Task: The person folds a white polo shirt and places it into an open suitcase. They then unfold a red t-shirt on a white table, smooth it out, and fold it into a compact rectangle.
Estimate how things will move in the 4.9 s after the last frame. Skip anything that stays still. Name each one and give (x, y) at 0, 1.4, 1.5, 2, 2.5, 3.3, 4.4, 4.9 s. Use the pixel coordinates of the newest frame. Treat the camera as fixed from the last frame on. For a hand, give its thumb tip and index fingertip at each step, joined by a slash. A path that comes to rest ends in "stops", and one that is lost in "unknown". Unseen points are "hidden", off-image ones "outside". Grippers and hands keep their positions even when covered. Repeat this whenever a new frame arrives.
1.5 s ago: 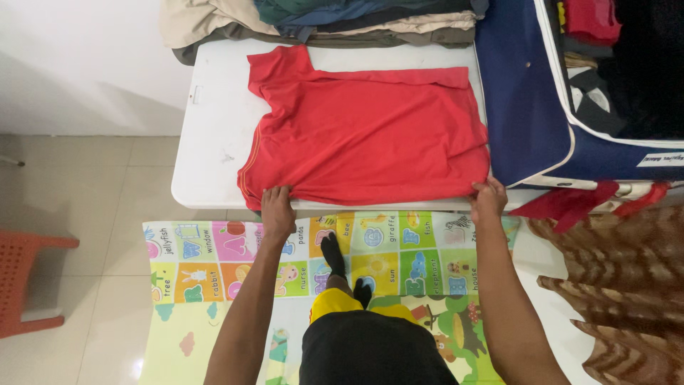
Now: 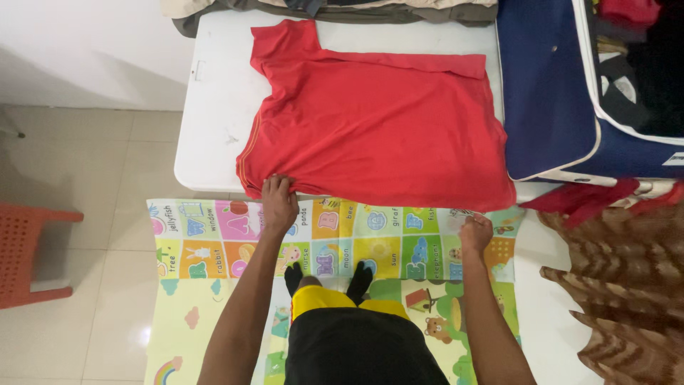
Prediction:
red t-shirt: (372, 128) (351, 133) (352, 133) (350, 131) (350, 127) (378, 125) (375, 129) (373, 131)
left hand: (292, 192)/(292, 180) (245, 171)/(241, 168) (246, 174)/(244, 174) (241, 178)/(228, 162) (258, 184)/(257, 169) (361, 176)/(352, 154) (356, 176)/(346, 152) (338, 164)/(334, 155)
right hand: (467, 212)/(474, 210) (328, 210)/(332, 212) (330, 207)/(336, 204) (325, 213)/(328, 210) (334, 234)/(335, 233) (502, 207)/(515, 206) (499, 202)/(496, 204) (494, 198)/(504, 199)

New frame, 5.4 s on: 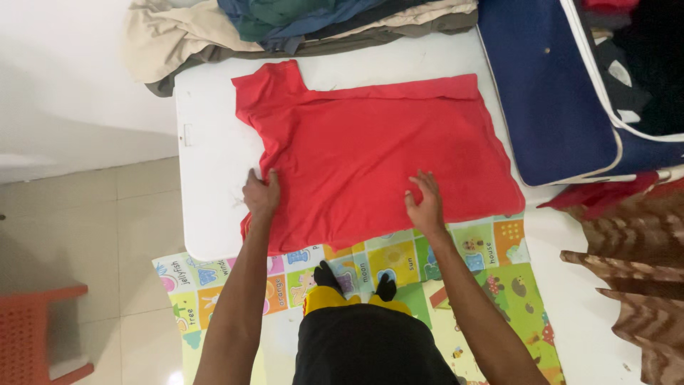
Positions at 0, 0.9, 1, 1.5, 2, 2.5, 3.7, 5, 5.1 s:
red t-shirt: (376, 166) (366, 156) (365, 156) (365, 157) (360, 156) (364, 163) (360, 168) (368, 161) (366, 161)
left hand: (274, 174)/(257, 172) (254, 134)/(261, 135) (240, 131)/(250, 132) (234, 142)/(233, 148) (257, 145)/(251, 133) (305, 195)/(299, 178) (292, 194)/(272, 175) (335, 121)/(320, 104) (333, 118)/(318, 103)
right hand: (410, 193)/(413, 178) (331, 190)/(337, 169) (331, 191)/(338, 169) (332, 191)/(339, 170) (333, 191)/(339, 167) (414, 170)/(429, 157) (425, 179)/(450, 164) (430, 105)/(446, 88) (433, 101)/(449, 86)

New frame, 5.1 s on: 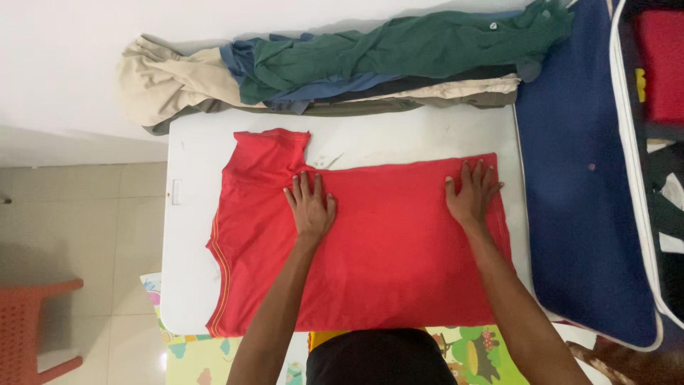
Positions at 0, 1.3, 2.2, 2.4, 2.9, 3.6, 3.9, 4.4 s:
red t-shirt: (363, 244) (371, 241) (347, 238) (350, 241) (351, 240) (352, 242) (352, 242) (356, 247)
left hand: (330, 196)/(316, 175) (248, 156)/(229, 146) (255, 191)/(254, 168) (248, 202)/(240, 182) (253, 202)/(241, 181) (250, 202)/(237, 180) (251, 202)/(238, 181) (254, 194)/(245, 181)
right hand: (447, 180)/(468, 162) (346, 148)/(351, 142) (271, 165)/(270, 144) (267, 172)/(273, 150) (237, 162)/(237, 140) (263, 143)/(276, 126) (256, 141)/(263, 132) (281, 156)/(287, 139)

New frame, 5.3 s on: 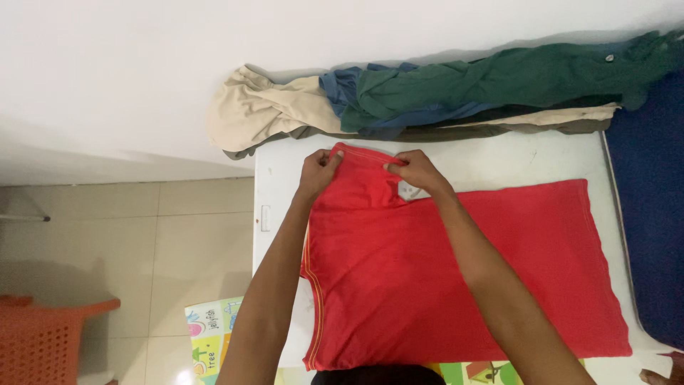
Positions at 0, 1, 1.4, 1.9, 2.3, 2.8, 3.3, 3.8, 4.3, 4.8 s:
left hand: (338, 154)/(337, 159) (340, 164)/(332, 150) (357, 240)/(352, 221) (337, 252)/(326, 232) (396, 238)/(392, 213) (414, 229)/(392, 193) (415, 227)/(393, 194) (409, 227)/(389, 193) (440, 246)/(433, 223) (356, 261)/(338, 240)
right hand: (387, 168)/(394, 172) (399, 166)/(402, 152) (360, 203)/(364, 180) (369, 204)/(380, 179) (425, 215)/(452, 197) (507, 213)/(533, 197) (525, 201)/(551, 185) (541, 219)/(560, 198) (456, 245)/(462, 222) (547, 248)/(566, 231)

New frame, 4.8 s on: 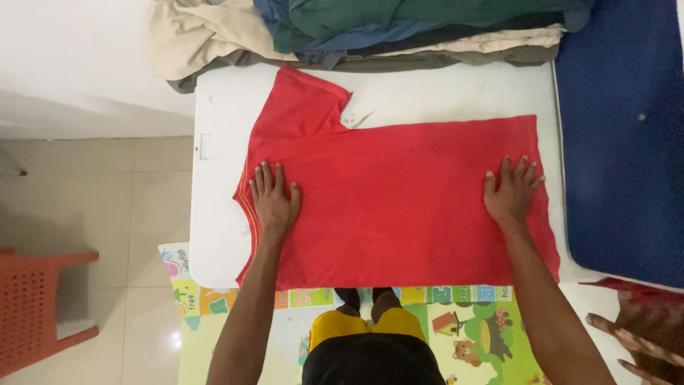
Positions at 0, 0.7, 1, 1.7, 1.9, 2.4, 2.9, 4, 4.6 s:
red t-shirt: (398, 203) (392, 214) (395, 216) (400, 198) (396, 197) (396, 206) (397, 215) (391, 199) (401, 180)
left hand: (295, 185)/(278, 164) (285, 228)/(272, 206) (295, 229)/(282, 206) (311, 239)/(294, 216) (311, 233)/(294, 214) (315, 254)/(291, 232) (304, 255)/(287, 243) (303, 136)/(279, 113) (321, 106)/(297, 83)
right hand: (488, 173)/(509, 157) (472, 223)/(494, 207) (487, 221)/(509, 209) (525, 242)/(546, 228) (520, 239)/(540, 225) (493, 251)/(517, 231) (495, 258)/(517, 240) (463, 135)/(491, 119) (475, 108)/(503, 94)

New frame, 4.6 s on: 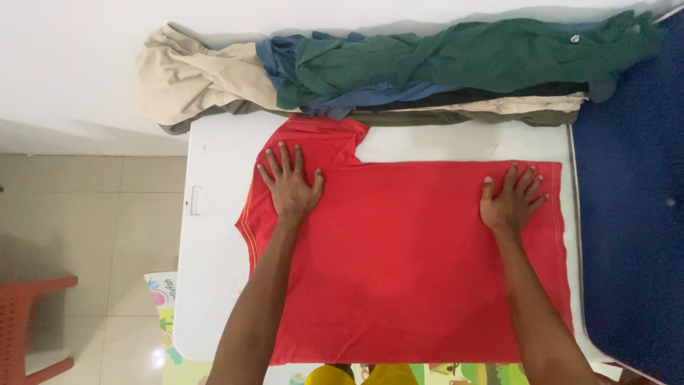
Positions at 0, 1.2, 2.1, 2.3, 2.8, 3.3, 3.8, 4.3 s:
red t-shirt: (404, 255) (402, 250) (406, 279) (406, 278) (406, 284) stops
left hand: (321, 172)/(295, 145) (313, 154)/(304, 144) (307, 228)/(301, 225) (312, 237)/(306, 231) (309, 243)/(303, 238) (309, 262)/(302, 253) (279, 267)/(275, 249) (260, 251)/(253, 235)
right hand: (486, 179)/(516, 164) (513, 162)/(511, 154) (530, 211)/(531, 203) (532, 222)/(530, 214) (543, 232)/(537, 227) (526, 239)/(529, 232) (415, 237)/(418, 227) (345, 240)/(352, 224)

